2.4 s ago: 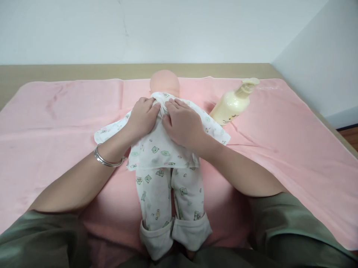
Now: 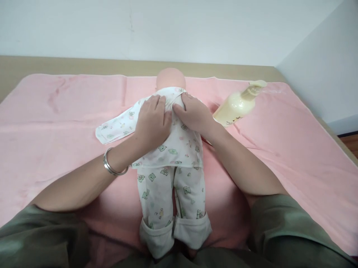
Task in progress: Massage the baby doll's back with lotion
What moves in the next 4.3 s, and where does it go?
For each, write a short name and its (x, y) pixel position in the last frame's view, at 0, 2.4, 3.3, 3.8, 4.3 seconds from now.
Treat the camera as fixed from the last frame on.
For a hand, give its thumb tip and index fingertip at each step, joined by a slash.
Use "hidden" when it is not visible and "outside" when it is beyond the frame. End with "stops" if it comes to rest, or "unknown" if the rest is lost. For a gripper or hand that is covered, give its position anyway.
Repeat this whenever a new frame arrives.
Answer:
left hand: (169, 109)/(167, 97) (165, 107)/(168, 104) (158, 110)/(164, 98) (164, 115)/(167, 100) (161, 110)/(167, 105)
right hand: (176, 101)/(177, 101) (171, 112)/(173, 97) (170, 111)/(175, 94) (177, 104)/(174, 94) (171, 113)/(172, 98)

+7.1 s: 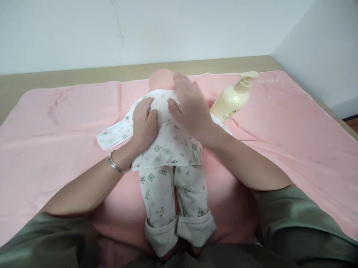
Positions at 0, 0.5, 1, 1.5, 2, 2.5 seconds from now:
left hand: (154, 111)/(159, 99) (155, 110)/(160, 101) (154, 111)/(159, 101) (152, 110)/(158, 100) (142, 101)/(147, 93) (191, 26)/(208, 44)
right hand: (171, 100)/(171, 78) (165, 110)/(164, 89) (165, 114)/(160, 98) (163, 115)/(157, 97) (203, 110)/(194, 62) outside

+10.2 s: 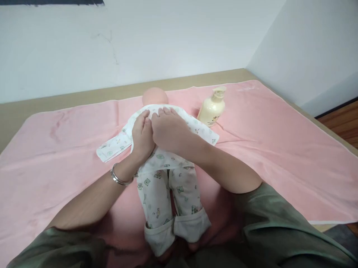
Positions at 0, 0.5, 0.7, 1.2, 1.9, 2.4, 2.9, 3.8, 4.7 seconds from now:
left hand: (149, 118)/(151, 111) (147, 122)/(149, 110) (148, 123)/(150, 111) (146, 123)/(150, 112) (146, 123)/(150, 112) (146, 123)/(151, 112) (145, 122)/(151, 113) (152, 115)/(153, 112) (155, 124)/(155, 116)
right hand: (153, 125)/(150, 119) (153, 118)/(149, 109) (159, 119)/(160, 106) (158, 117)/(157, 106) (156, 118)/(152, 107) (153, 122)/(147, 112) (150, 135)/(145, 120) (155, 128)/(157, 115) (158, 117)/(162, 111)

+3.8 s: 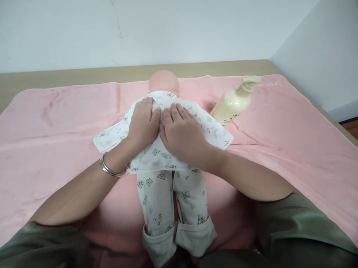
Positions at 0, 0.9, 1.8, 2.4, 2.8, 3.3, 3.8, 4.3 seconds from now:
left hand: (160, 105)/(160, 102) (163, 117)/(162, 107) (161, 114)/(161, 109) (160, 111)/(155, 99) (164, 119)/(162, 106) (158, 110)/(160, 109) (156, 109)/(163, 105) (164, 119)/(164, 105)
right hand: (162, 121)/(165, 105) (167, 108)/(171, 101) (166, 116)/(172, 100) (169, 111)/(170, 97) (167, 113)/(170, 96) (166, 114)/(169, 107) (164, 121)/(166, 104) (167, 110)/(171, 97)

